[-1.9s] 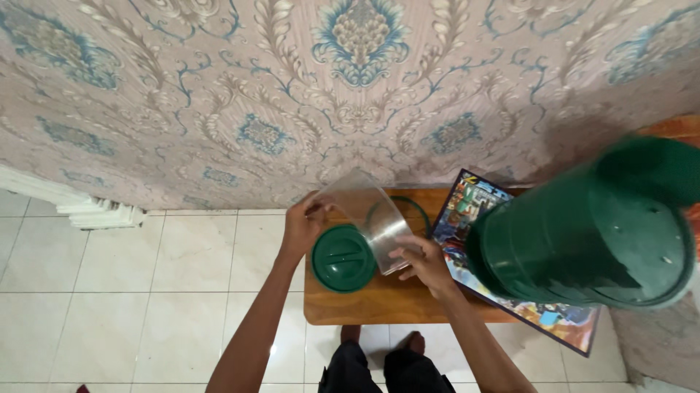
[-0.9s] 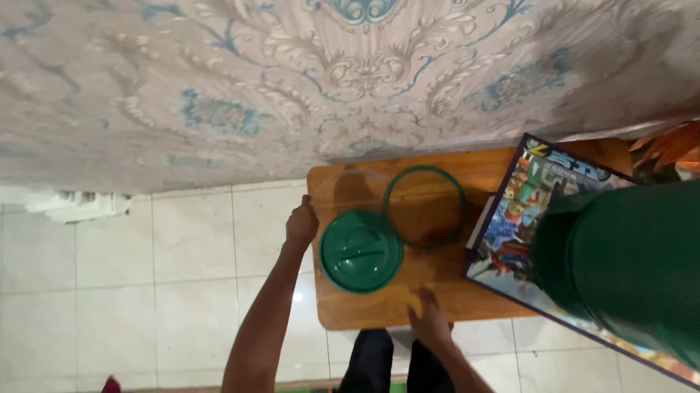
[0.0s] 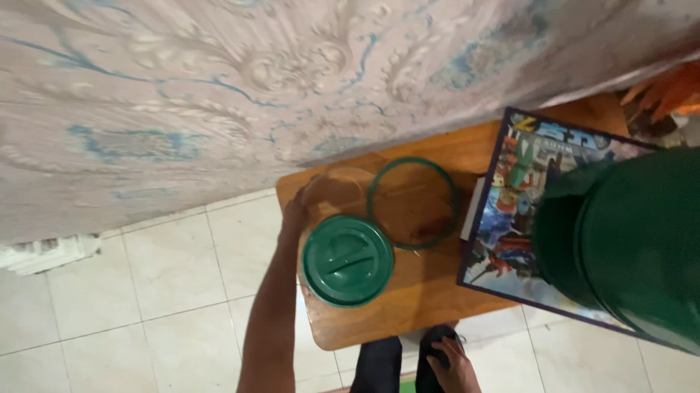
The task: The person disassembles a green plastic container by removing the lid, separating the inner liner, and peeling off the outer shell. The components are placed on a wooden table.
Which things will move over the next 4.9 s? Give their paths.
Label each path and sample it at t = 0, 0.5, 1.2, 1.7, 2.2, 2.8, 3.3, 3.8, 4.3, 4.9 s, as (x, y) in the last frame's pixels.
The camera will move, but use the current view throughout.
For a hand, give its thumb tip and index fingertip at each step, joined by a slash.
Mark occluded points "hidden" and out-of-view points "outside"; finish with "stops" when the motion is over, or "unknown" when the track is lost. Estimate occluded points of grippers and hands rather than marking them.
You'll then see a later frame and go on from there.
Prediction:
clear curved plastic panel: (337, 190) (339, 212) stops
left hand: (305, 204)/(303, 182) (352, 249)/(346, 226) outside/(659, 325) outside outside outside outside outside outside outside
right hand: (426, 355)/(433, 339) (399, 327)/(404, 306) outside outside outside outside outside outside outside outside

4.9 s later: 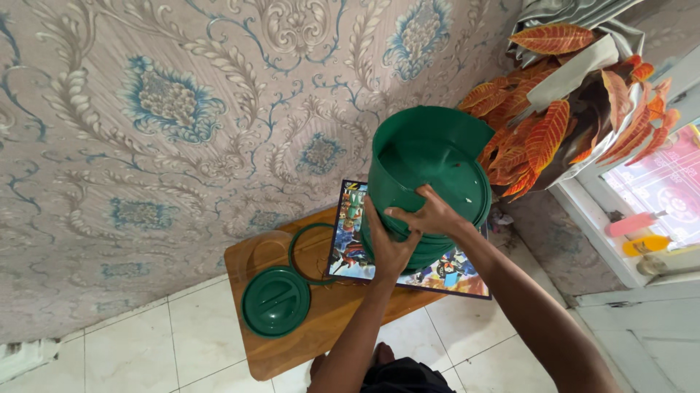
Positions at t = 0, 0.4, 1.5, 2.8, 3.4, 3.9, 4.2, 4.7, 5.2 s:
green curved plastic shell: (401, 142) (408, 138) (456, 117) (501, 115) (486, 125) (469, 130) (454, 131) (450, 140) (448, 143)
green round ribbed tray: (435, 182) (442, 179) (463, 166) (482, 175) (476, 172) (477, 167) (482, 153) (486, 163) (484, 167)
left hand: (421, 228)/(367, 197) (425, 236)/(374, 196) (399, 222)/(375, 199) (377, 140)/(382, 129) (412, 137)/(416, 130) (405, 137)/(407, 135) (400, 140)/(401, 144) (380, 180)/(378, 175) (375, 177)/(375, 175)
right hand: (390, 214)/(406, 197) (397, 212)/(402, 189) (455, 144)/(457, 122) (529, 129)/(524, 107) (488, 159)/(488, 126) (476, 189)/(479, 161) (466, 200)/(475, 162) (463, 206)/(481, 173) (460, 210)/(475, 180)

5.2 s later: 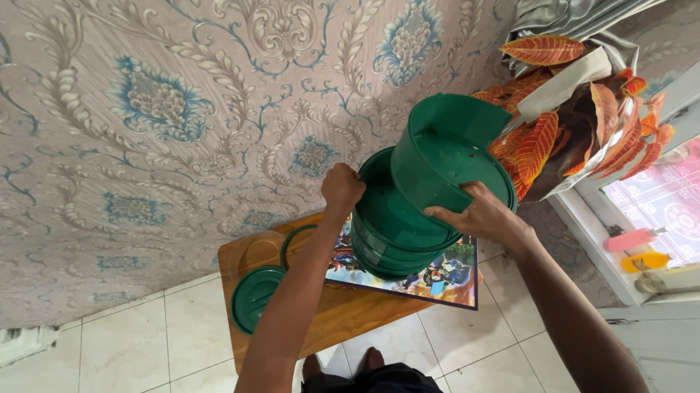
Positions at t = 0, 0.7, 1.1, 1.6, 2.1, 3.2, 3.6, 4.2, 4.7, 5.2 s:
green curved plastic shell: (422, 151) (394, 124) (339, 147) (387, 177) (341, 193) (305, 287) (263, 311) (269, 338) (267, 336) (263, 330)
green round ribbed tray: (459, 175) (435, 186) (404, 188) (395, 202) (388, 174) (360, 241) (342, 262) (349, 300) (349, 310) (338, 299)
left hand: (356, 182)/(355, 181) (370, 174)/(360, 159) (322, 199)/(329, 191) (328, 192)/(336, 181) (340, 230)/(323, 191) (294, 216)/(312, 180) (297, 213)/(309, 186) (304, 244)/(318, 224) (302, 252)/(314, 236) (303, 243)/(313, 225)
right hand: (431, 217)/(450, 188) (379, 242)/(395, 233) (469, 176)/(491, 168) (455, 205)/(463, 197) (436, 235)/(426, 211) (380, 220)/(388, 183) (334, 196)/(332, 184) (350, 232)/(348, 219) (351, 247)/(346, 239) (340, 235)/(341, 227)

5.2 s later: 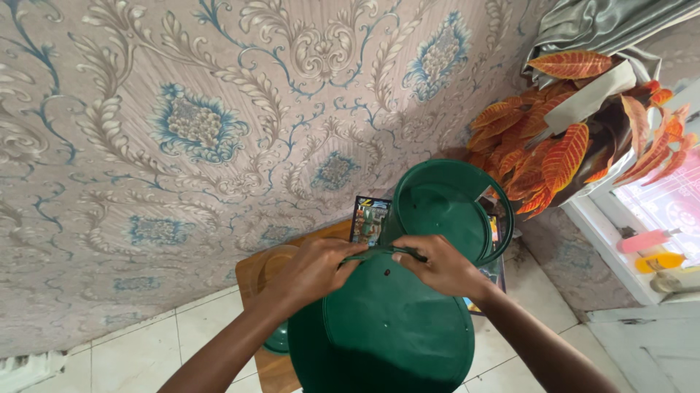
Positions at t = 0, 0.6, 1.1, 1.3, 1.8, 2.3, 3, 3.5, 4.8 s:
green curved plastic shell: (323, 355) (324, 354) (340, 341) (356, 276) (327, 247) (291, 241) (280, 236) (283, 225) (316, 223)
green round ribbed tray: (396, 322) (392, 314) (395, 305) (395, 270) (359, 223) (354, 224) (363, 225) (376, 225) (349, 202)
left hand: (357, 265)/(365, 247) (362, 246)/(361, 237) (350, 263)/(361, 245) (344, 272)/(357, 237) (332, 259)/(339, 246) (318, 268)/(317, 247) (299, 284)/(307, 259) (295, 286)/(309, 253) (350, 243)/(356, 233)
right hand: (394, 257)/(392, 247) (396, 250)/(387, 237) (402, 261)/(401, 253) (399, 252)/(404, 246) (393, 260)/(401, 266) (362, 285)/(364, 262) (345, 314)/(343, 303) (350, 333)/(337, 318) (390, 231)/(388, 213)

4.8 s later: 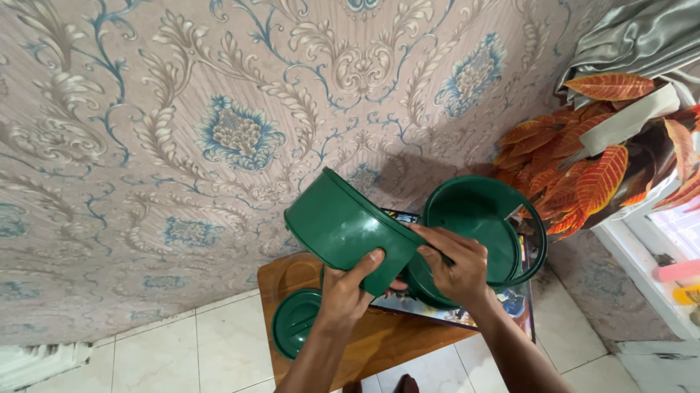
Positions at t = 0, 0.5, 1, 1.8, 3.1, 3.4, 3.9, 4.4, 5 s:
green curved plastic shell: (345, 231) (340, 235) (334, 224) (292, 243) (328, 266) (333, 264) (342, 245) (326, 227) (336, 235)
green round ribbed tray: (377, 213) (371, 211) (379, 213) (356, 256) (377, 315) (382, 321) (383, 305) (377, 298) (384, 302)
left hand: (377, 253)/(383, 244) (370, 256)/(377, 244) (331, 225)/(337, 215) (274, 288)/(281, 254) (377, 228)/(360, 243) (381, 225)/(365, 244) (370, 210)/(355, 228) (336, 185)/(329, 212) (358, 184)/(348, 211)
right hand: (417, 243)/(416, 226) (410, 241)/(411, 224) (394, 220)/(397, 206) (397, 263)/(408, 233) (389, 279)/(400, 261) (381, 277)/(397, 268) (373, 254)/(390, 239) (379, 263)/(396, 259) (400, 270)/(396, 245)

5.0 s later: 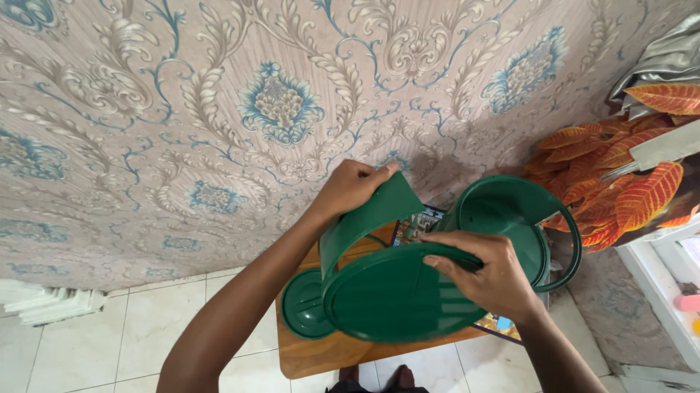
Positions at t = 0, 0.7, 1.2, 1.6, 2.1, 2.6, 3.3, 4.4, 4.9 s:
green curved plastic shell: (361, 218) (367, 217) (368, 219) (377, 233) (385, 236) (395, 230) (367, 232) (355, 193) (355, 194)
green round ribbed tray: (407, 294) (412, 296) (406, 294) (402, 296) (392, 302) (404, 295) (396, 305) (383, 291) (407, 309)
left hand: (392, 170)/(375, 196) (364, 189)/(359, 211) (347, 201)/(338, 224) (380, 201)/(363, 218) (409, 195)/(379, 207) (422, 186)/(386, 201) (389, 209)/(370, 228) (340, 171)/(325, 197) (343, 170)/(333, 197)
right hand: (429, 264)/(427, 238) (453, 247)/(453, 231) (468, 258)/(474, 243) (409, 291)/(432, 251) (379, 288)/(403, 267) (388, 278)/(413, 266) (402, 268)/(425, 242) (379, 290)/(412, 288) (405, 280)/(434, 275)

